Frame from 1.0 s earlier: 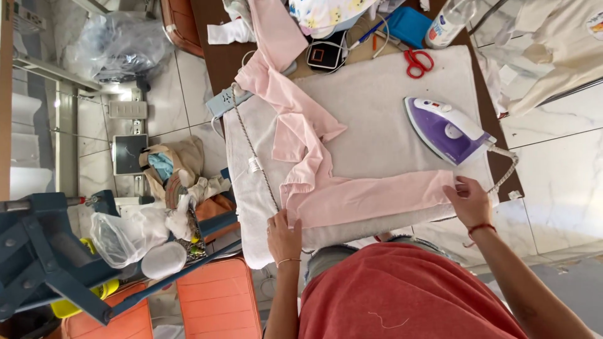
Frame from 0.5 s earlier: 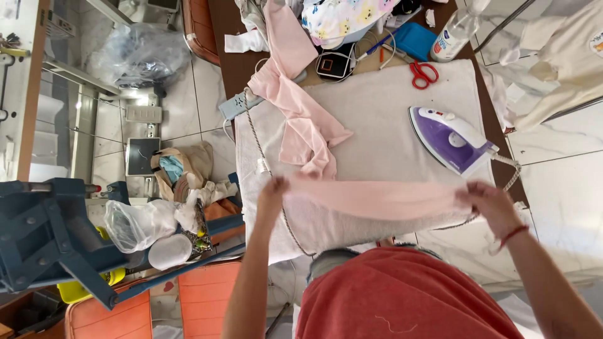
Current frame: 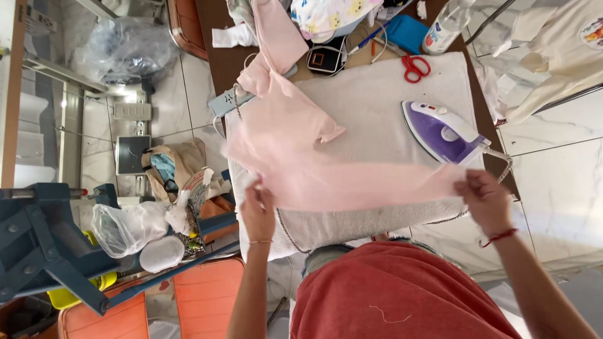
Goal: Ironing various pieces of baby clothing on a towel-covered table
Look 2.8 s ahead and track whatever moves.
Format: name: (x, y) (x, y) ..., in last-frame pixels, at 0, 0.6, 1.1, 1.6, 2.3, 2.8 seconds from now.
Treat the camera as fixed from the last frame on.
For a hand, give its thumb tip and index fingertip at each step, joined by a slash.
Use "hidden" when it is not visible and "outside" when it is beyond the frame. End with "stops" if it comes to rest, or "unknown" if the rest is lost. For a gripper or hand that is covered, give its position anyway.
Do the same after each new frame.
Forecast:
pink baby pants: (309, 171) (312, 180) (315, 180) (324, 177) (322, 180) (317, 180)
purple and white iron: (446, 133) (446, 133) (446, 133) (446, 133) (446, 133) (454, 180)
left hand: (263, 189)/(263, 182) (331, 204)/(334, 193) (358, 206)/(360, 185) (392, 208)/(388, 182) (449, 222)/(464, 207) (311, 232)/(312, 228)
right hand: (460, 185)/(463, 176) (445, 197)/(446, 190) (434, 207)/(432, 186) (451, 214)/(447, 182) (466, 131)/(462, 110) (441, 187)/(428, 161)

